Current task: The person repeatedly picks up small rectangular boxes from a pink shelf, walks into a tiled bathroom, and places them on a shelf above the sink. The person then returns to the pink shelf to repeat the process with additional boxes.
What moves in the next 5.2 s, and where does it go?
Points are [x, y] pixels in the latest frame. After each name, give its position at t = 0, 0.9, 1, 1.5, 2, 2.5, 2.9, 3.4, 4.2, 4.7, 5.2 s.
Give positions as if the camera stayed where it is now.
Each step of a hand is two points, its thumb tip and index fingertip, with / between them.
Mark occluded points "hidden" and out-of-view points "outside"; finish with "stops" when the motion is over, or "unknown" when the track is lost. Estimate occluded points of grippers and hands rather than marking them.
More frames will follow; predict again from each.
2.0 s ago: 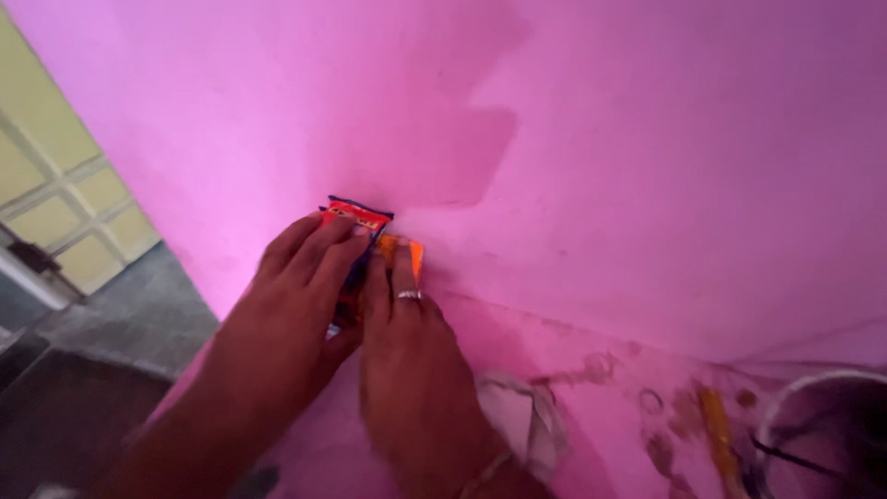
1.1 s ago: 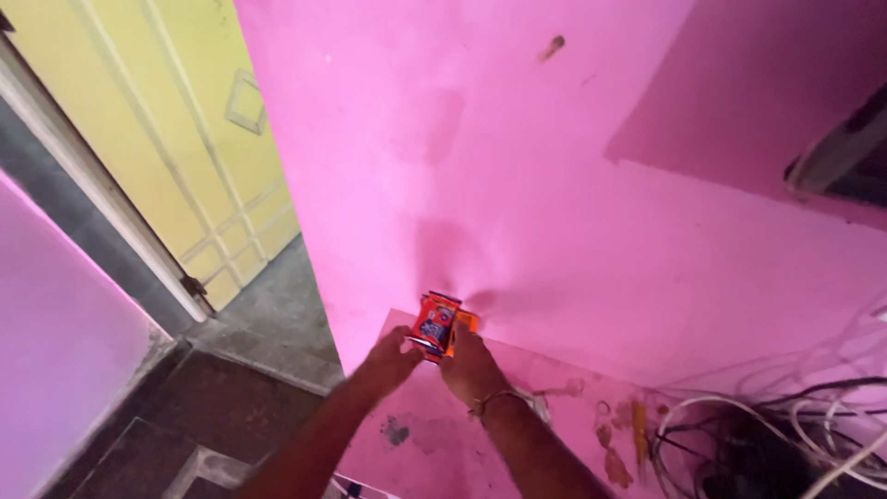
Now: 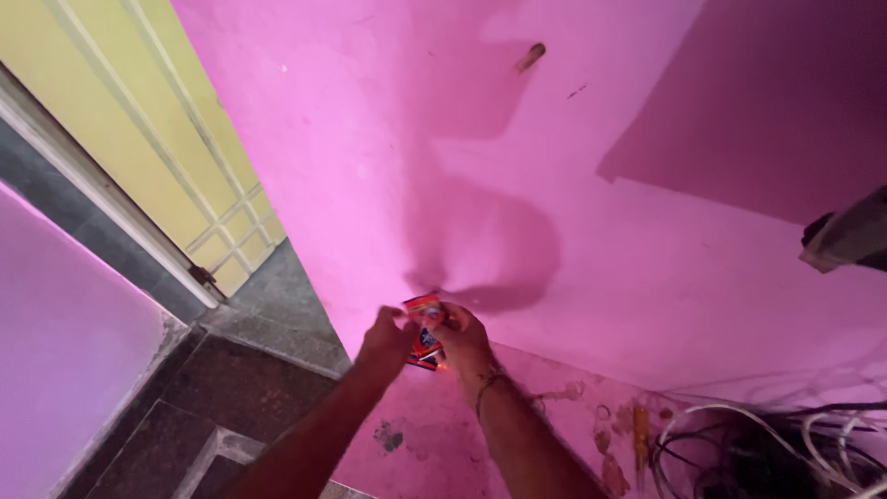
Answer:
red and blue soap packet: [424, 316] [382, 289] [360, 280] [128, 228] [19, 143] [38, 72] [94, 38] outside outside outside outside
left hand: [415, 323]/[402, 318] [355, 287]/[376, 293] [330, 271]/[350, 283] [95, 213]/[142, 221] outside/[32, 165] [11, 46]/[57, 61] [74, 37]/[104, 43] outside outside outside outside
right hand: [427, 321]/[430, 308] [415, 292]/[406, 281] [393, 289]/[391, 274] [137, 227]/[188, 211] [24, 112]/[87, 108] [27, 37]/[49, 36] [74, 23]/[107, 45] outside outside outside outside

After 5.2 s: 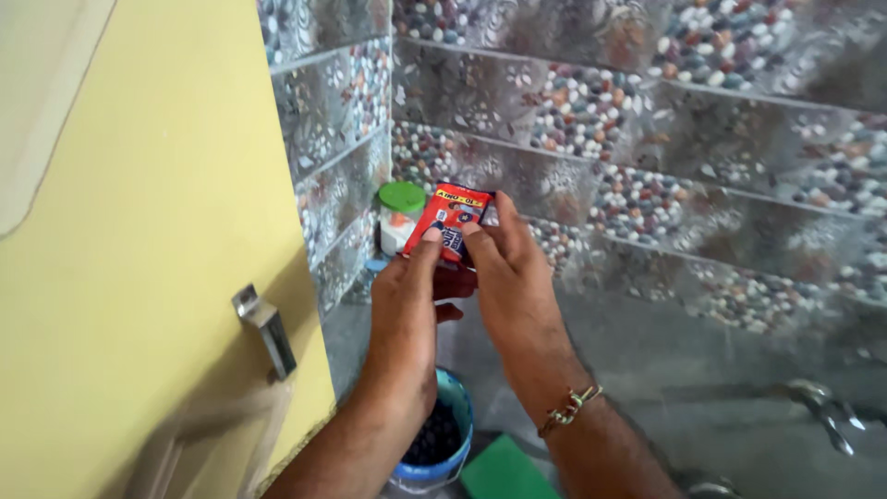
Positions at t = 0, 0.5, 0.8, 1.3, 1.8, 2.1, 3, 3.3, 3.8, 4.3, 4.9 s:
red and blue soap packet: [449, 225] [432, 89] outside outside outside outside outside outside outside stops
left hand: [428, 239]/[459, 255] [415, 102]/[449, 118] outside/[423, 3] outside outside outside outside outside outside outside outside
right hand: [475, 230]/[494, 201] [453, 93]/[433, 77] outside outside outside outside outside outside outside outside outside

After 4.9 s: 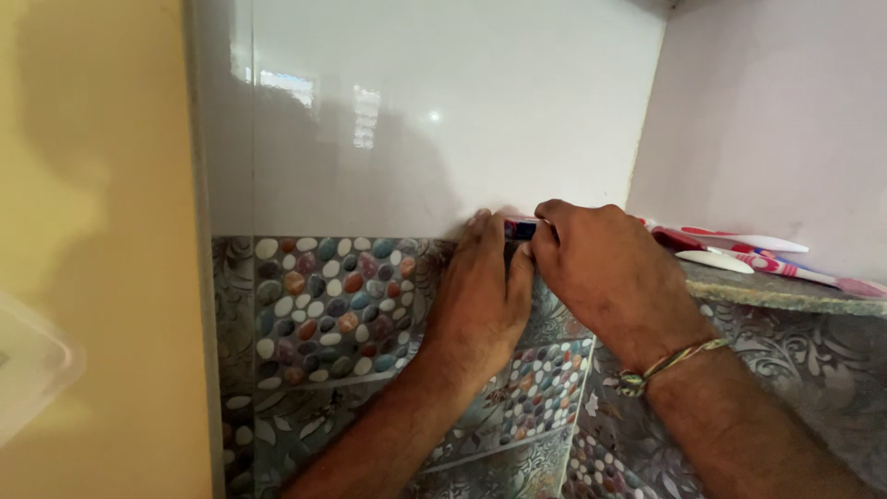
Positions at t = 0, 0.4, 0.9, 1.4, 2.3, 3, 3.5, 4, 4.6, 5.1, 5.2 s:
red and blue soap packet: [520, 227] [524, 234] [532, 236] [538, 237] [542, 263] [565, 262] hidden hidden hidden hidden hidden
left hand: [522, 247]/[500, 218] [522, 251]/[507, 228] [531, 261]/[514, 225] [526, 283]/[520, 217] [549, 332]/[523, 230] [543, 325]/[523, 238] [585, 356]/[537, 258] outside/[538, 424] outside unknown
right hand: [539, 227]/[547, 230] [541, 232]/[551, 249] [546, 234]/[559, 248] [529, 246]/[537, 217] [525, 264]/[545, 254] [516, 273]/[551, 255] unknown

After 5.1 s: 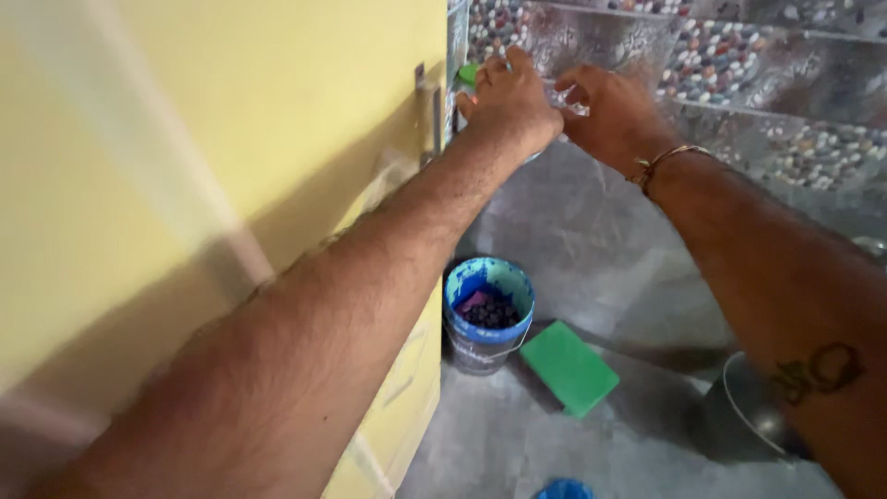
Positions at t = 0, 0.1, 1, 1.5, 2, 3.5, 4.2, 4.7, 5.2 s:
left hand: [553, 121]/[506, 46] [557, 136]/[507, 58] [572, 317]/[517, 193] [572, 419]/[509, 274] outside unknown
right hand: [558, 117]/[562, 87] [560, 137]/[564, 106] [614, 329]/[612, 276] [614, 424]/[618, 354] outside unknown

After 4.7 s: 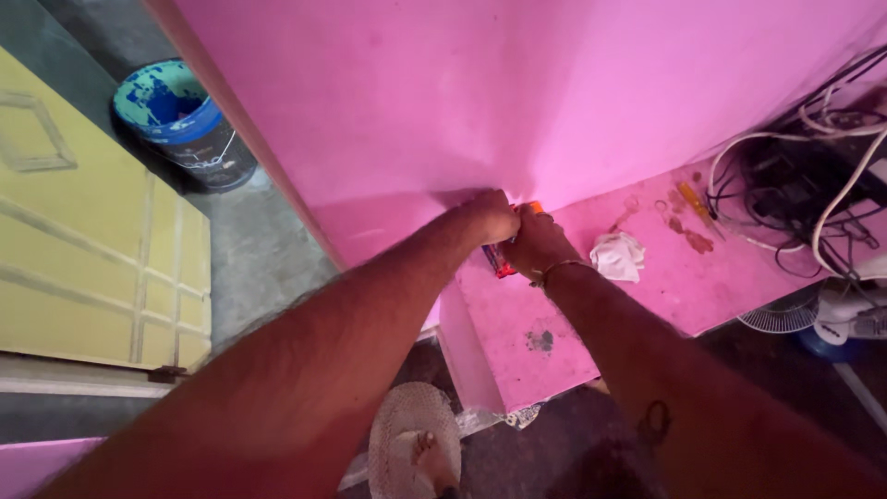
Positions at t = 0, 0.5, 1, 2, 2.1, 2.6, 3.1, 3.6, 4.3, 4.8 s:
red and blue soap packet: [504, 249] [504, 251] [507, 232] [442, 262] [427, 266] [341, 270] [114, 290] outside outside outside
left hand: [514, 225]/[501, 221] [509, 232]/[499, 228] [506, 224]/[488, 219] [427, 231]/[434, 234] [411, 232]/[426, 238] [305, 229]/[343, 238] [124, 235]/[173, 232] outside outside outside
right hand: [500, 237]/[517, 219] [501, 242]/[521, 230] [504, 243]/[520, 232] [457, 273]/[469, 226] [447, 262]/[454, 230] [377, 234]/[369, 225] [85, 294]/[141, 214] outside outside outside

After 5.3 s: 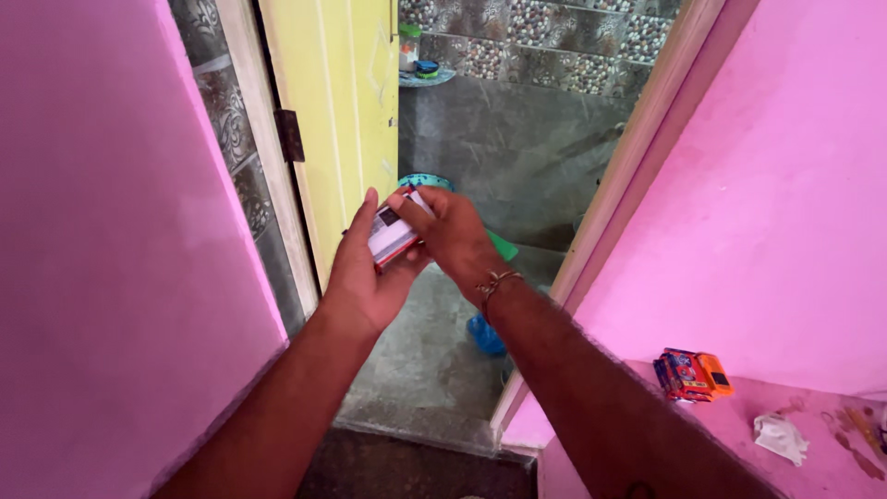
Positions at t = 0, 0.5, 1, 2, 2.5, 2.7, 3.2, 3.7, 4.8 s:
red and blue soap packet: [394, 229] [377, 172] [370, 127] [433, 110] [436, 95] [434, 87] [428, 59] [425, 50] outside
left hand: [363, 196]/[399, 196] [347, 160]/[399, 149] [335, 124]/[378, 116] [420, 99]/[423, 109] [420, 90]/[427, 100] [424, 84]/[427, 90] [415, 51]/[425, 59] [408, 28]/[428, 33] [397, 2]/outside
right hand: [397, 198]/[390, 210] [380, 180]/[380, 158] [363, 118]/[364, 93] [442, 92]/[445, 98] [450, 77]/[448, 83] [450, 75]/[447, 73] [436, 40]/[439, 38] [422, 26]/[426, 28] outside

